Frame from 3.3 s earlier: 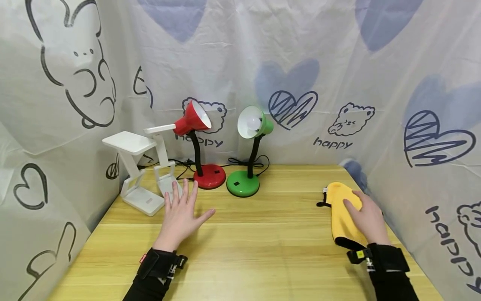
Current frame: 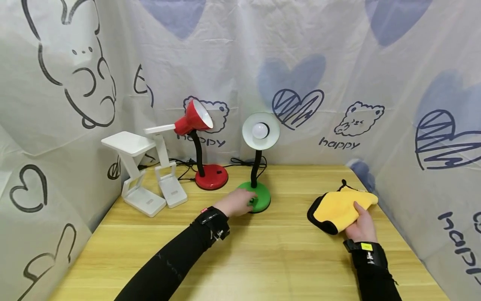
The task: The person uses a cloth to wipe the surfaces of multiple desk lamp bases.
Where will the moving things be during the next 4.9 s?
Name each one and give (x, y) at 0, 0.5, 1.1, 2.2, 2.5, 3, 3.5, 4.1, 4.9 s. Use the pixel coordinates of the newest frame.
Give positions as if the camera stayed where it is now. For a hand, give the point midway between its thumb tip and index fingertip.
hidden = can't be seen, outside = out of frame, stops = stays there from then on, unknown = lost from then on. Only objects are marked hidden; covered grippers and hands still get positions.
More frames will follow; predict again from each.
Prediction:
green desk lamp: (257, 161) (257, 162) (254, 166) (253, 168) (250, 171) stops
yellow cloth with black trim: (340, 210) (337, 211) (331, 207) (347, 200) (344, 203) (345, 205) (345, 204) (309, 198) (272, 194)
left hand: (253, 203) (250, 204) (257, 214) (251, 195) (251, 204) (247, 205) (250, 198) (251, 197) (250, 193)
right hand: (355, 201) (351, 199) (339, 197) (357, 196) (353, 198) (361, 203) (357, 200) (312, 191) (256, 199)

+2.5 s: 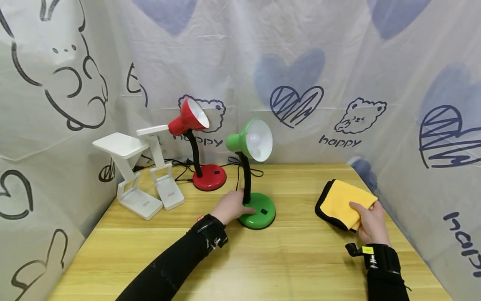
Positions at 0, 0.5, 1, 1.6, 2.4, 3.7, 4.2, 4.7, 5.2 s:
yellow cloth with black trim: (345, 204) (346, 205) (346, 204) (308, 199) (270, 195) (266, 218) (269, 202) (267, 192) (267, 197)
left hand: (249, 206) (245, 207) (247, 200) (248, 199) stops
right hand: (355, 198) (363, 204) (359, 201) (312, 192) (254, 200) (261, 231) (263, 209) (258, 196) (257, 205)

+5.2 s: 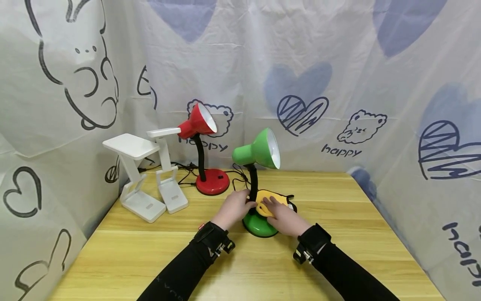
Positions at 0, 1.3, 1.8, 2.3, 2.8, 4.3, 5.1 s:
yellow cloth with black trim: (273, 202) (274, 209) (274, 200) (272, 205) (272, 221) (272, 217) (276, 211)
right hand: (263, 210) (264, 217) (261, 204) (263, 214) (263, 230) (262, 226) (270, 218)

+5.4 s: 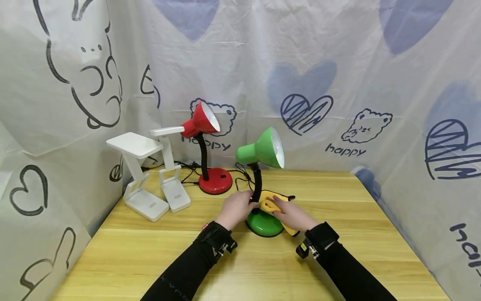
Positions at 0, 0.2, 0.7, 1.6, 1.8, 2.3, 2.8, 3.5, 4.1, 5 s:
yellow cloth with black trim: (274, 204) (268, 201) (263, 198) (288, 224) (290, 230) (276, 201) (264, 190) (265, 191) (284, 207) (289, 216)
right hand: (268, 204) (264, 200) (256, 199) (283, 216) (285, 221) (273, 199) (253, 191) (253, 193) (278, 203) (280, 206)

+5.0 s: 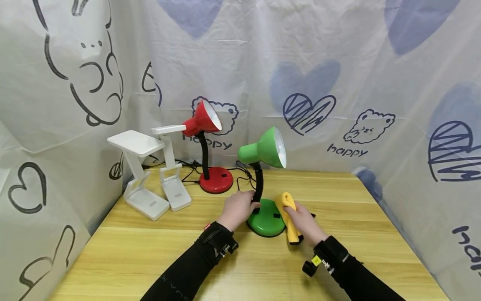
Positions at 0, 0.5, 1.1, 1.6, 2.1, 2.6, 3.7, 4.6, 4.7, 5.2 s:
yellow cloth with black trim: (291, 217) (271, 199) (275, 203) (273, 220) (259, 227) (253, 225) (283, 223) (295, 222) (294, 226) (273, 240)
right hand: (282, 206) (263, 194) (267, 207) (264, 230) (250, 243) (244, 239) (282, 234) (291, 228) (289, 234) (267, 253)

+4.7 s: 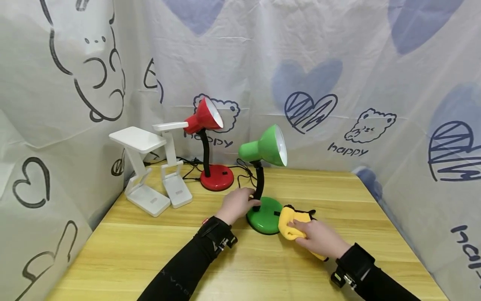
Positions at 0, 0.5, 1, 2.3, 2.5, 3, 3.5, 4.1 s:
yellow cloth with black trim: (295, 224) (274, 237) (252, 225) (283, 233) (291, 229) (299, 221) (286, 237) (256, 226)
right hand: (289, 231) (268, 250) (244, 236) (280, 243) (289, 236) (294, 229) (279, 248) (247, 237)

